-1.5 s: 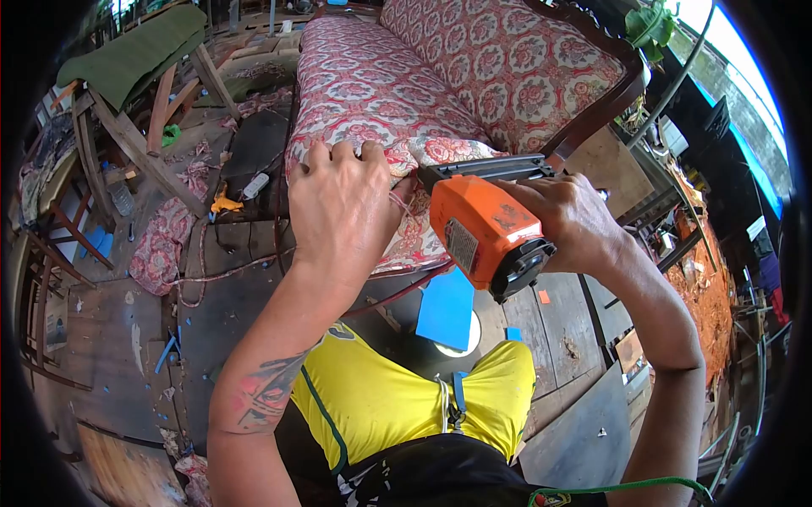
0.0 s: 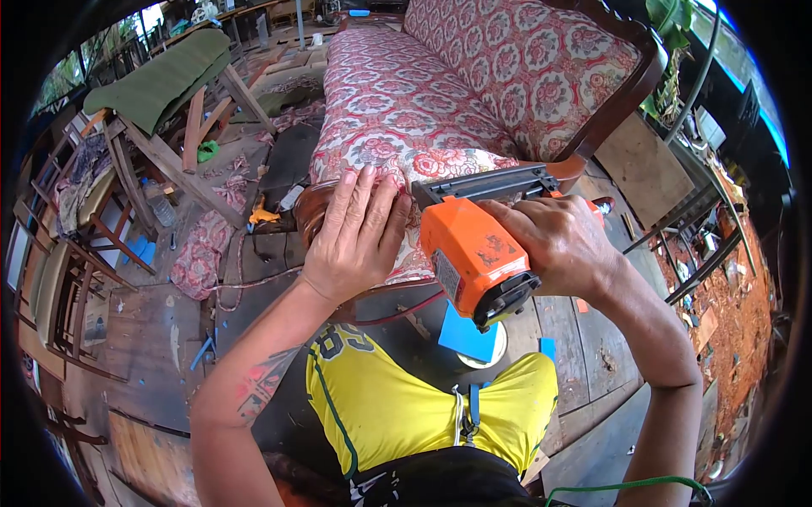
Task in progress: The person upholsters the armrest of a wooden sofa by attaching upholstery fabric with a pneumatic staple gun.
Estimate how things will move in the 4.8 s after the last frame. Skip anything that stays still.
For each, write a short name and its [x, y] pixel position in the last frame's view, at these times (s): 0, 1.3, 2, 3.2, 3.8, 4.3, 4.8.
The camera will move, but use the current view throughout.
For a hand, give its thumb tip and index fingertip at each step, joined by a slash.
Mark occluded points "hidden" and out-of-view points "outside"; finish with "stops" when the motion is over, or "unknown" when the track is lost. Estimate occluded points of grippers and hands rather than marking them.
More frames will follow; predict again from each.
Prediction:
orange pneumatic staple gun: [480, 243] [495, 285] [561, 297] [567, 314] [558, 331] [567, 324] [576, 324]
floral armrest fabric piece: [425, 175] [433, 181] stops
left hand: [389, 220]/[400, 195] [394, 216]/[397, 197] [418, 160]/[415, 155] [390, 277]/[397, 272] [394, 303]/[403, 293] [397, 269]/[385, 257] [413, 275]/[420, 274]
right hand: [504, 254]/[486, 205] [514, 294]/[504, 247] [552, 333]/[568, 295] [558, 349]/[564, 313] [551, 366]/[554, 336] [560, 351]/[564, 331] [563, 352]/[570, 334]

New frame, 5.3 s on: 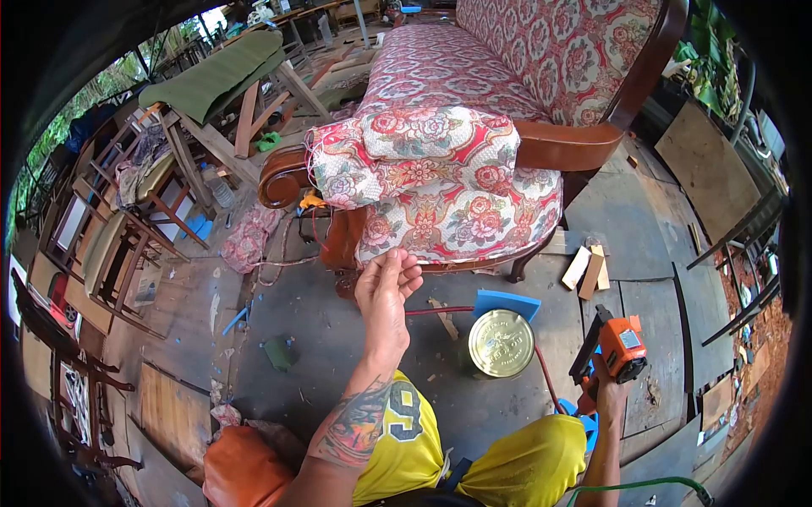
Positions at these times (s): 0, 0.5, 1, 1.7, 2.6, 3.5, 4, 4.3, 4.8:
orange pneumatic staple gun: [617, 347] [599, 352] [524, 337] [473, 335] [484, 321] [484, 321] [484, 321] [484, 321] hidden
left hand: [392, 252]/[404, 254] [401, 252]/[413, 256] [374, 256]/[381, 253] [453, 363]/[456, 345] [342, 437]/[343, 435] unknown
right hand: [596, 360]/[600, 360] [577, 368]/[583, 361] [527, 360]/[532, 315] [494, 361]/[491, 323] outside/[396, 493] unknown

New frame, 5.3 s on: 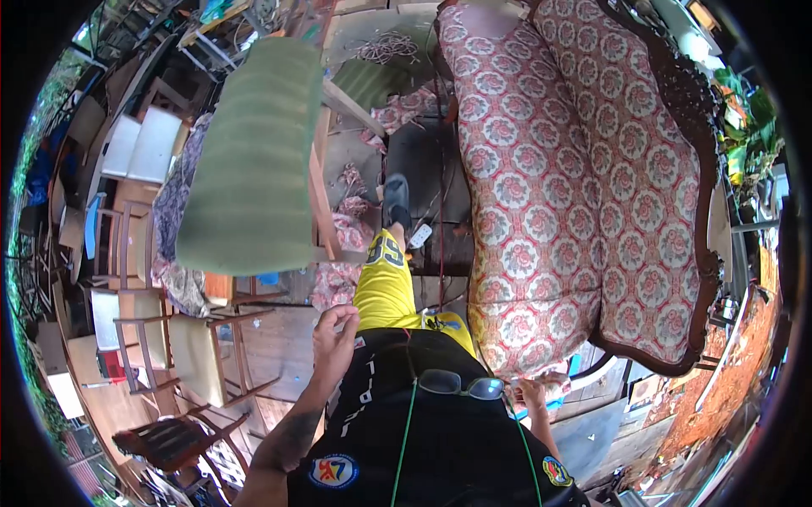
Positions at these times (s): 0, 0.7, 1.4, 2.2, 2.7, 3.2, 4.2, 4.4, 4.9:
green and black needle-nose pliers: hidden [307, 59] [307, 59] [312, 57] [333, 50] [354, 70] [501, 255] [493, 312] [449, 494]
long thin screwdriver: hidden hidden hidden hidden hidden hidden hidden [312, 289] outside
left hand: [354, 317]/[354, 310] [358, 89]/[357, 93] [355, 68]/[352, 79] [319, 58]/[310, 50] [338, 48]/[338, 53] [375, 28]/[385, 27] [484, 259]/[484, 253] [480, 312]/[481, 305] [437, 490]/[434, 481]
right hand: [521, 378]/[516, 382] [447, 122]/[447, 130] [431, 62]/[435, 66] [429, 83]/[431, 88] [430, 78]/[433, 83] [397, 20]/[402, 26] [334, 201]/[335, 197] [325, 311]/[327, 306] outside

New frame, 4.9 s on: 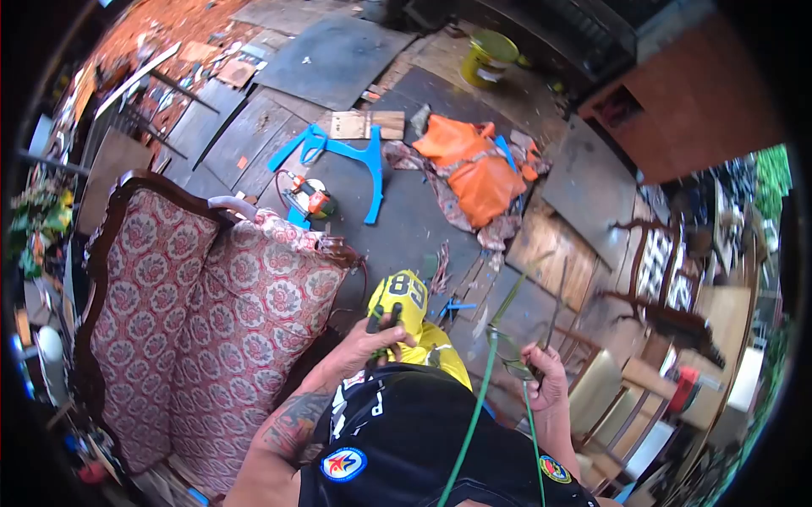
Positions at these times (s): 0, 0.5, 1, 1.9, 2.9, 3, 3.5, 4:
green and black needle-nose pliers: [382, 335] [262, 73] [208, 95] [347, 215] [350, 221] [346, 221] [351, 213] [351, 213]
long thin screwdriver: [552, 324] [435, 45] [254, 26] hidden hidden hidden [338, 179] hidden
left hand: [400, 328]/[400, 329] [344, 138]/[332, 133] [279, 114]/[261, 133] [330, 196]/[334, 198] [365, 222]/[360, 234] [360, 222]/[355, 234] [353, 225]/[351, 233] [346, 234]/[344, 245]
right hand: [537, 349]/[523, 349] [439, 89]/[430, 83] [286, 48]/[275, 46] [297, 118]/[296, 115] [341, 160]/[344, 155] [341, 163]/[343, 158] [342, 178]/[342, 174] [332, 161]/[335, 161]

